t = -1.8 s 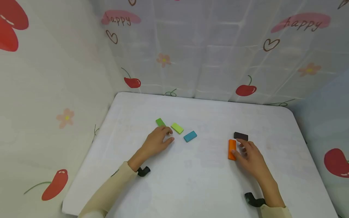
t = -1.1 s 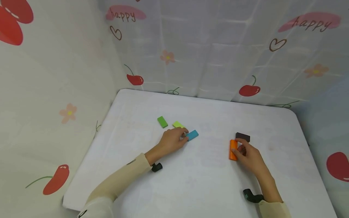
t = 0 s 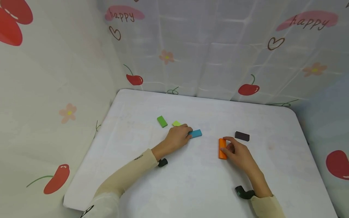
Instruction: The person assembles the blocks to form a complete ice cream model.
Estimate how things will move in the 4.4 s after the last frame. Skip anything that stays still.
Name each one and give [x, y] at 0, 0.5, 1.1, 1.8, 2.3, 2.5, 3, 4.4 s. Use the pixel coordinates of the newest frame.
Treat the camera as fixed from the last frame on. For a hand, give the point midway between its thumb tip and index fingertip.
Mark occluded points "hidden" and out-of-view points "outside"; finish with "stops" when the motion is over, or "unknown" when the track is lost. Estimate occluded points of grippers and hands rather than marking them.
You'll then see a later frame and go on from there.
long orange block: [222, 148] [212, 148] [200, 148] [195, 147] stops
right hand: [224, 144] [213, 144] [201, 144] [197, 142] [206, 128] [204, 129] [204, 131] [203, 135]

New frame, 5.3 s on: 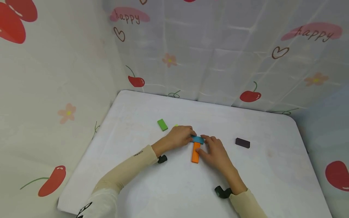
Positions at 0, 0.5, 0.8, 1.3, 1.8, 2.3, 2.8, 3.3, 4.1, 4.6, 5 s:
light lime block: [176, 126] [176, 126] [176, 126] [179, 130] [180, 130] [181, 129] [192, 129] [197, 132] [198, 134] stops
left hand: [196, 138] [193, 135] [182, 128] [177, 127] [178, 129] [181, 128] [191, 128] [196, 131] stops

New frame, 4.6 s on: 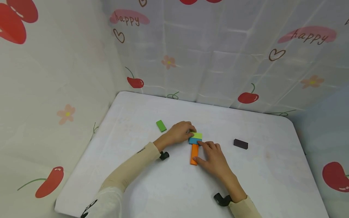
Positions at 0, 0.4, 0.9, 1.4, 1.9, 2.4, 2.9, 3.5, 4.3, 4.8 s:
green block: [161, 126] [161, 126] [161, 126] [161, 127] [159, 127] [159, 127] [161, 127] [163, 127] [172, 125] [177, 124]
left hand: [196, 134] [196, 134] [183, 130] [165, 124] [160, 125] [161, 125] [161, 125] [163, 125] [172, 123] [176, 122]

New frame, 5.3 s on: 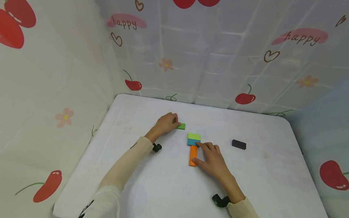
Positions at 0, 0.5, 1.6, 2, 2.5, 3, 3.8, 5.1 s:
green block: [180, 126] [185, 126] [195, 130] stops
left hand: [180, 124] [185, 124] [195, 128] [196, 129] [195, 130] [195, 129] [194, 139] [196, 149]

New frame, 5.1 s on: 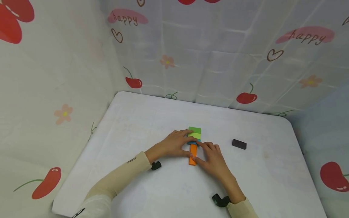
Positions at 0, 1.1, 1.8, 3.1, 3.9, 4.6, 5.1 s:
dark brown block: [239, 144] [239, 144] [239, 144] [238, 143] [237, 139] [233, 137] [230, 135]
right hand: [196, 150] [248, 142] [246, 144] [245, 143] [242, 139] [239, 136] [236, 134]

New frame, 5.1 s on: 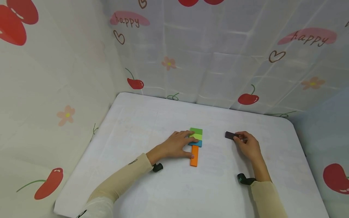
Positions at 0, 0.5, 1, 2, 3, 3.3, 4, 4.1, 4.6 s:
dark brown block: [231, 136] [228, 134] [225, 134] [217, 130] [212, 128] [210, 128] [205, 126] [205, 126] [202, 126]
right hand: [237, 135] [234, 134] [230, 133] [222, 129] [217, 128] [215, 127] [211, 126] [210, 126] [208, 125]

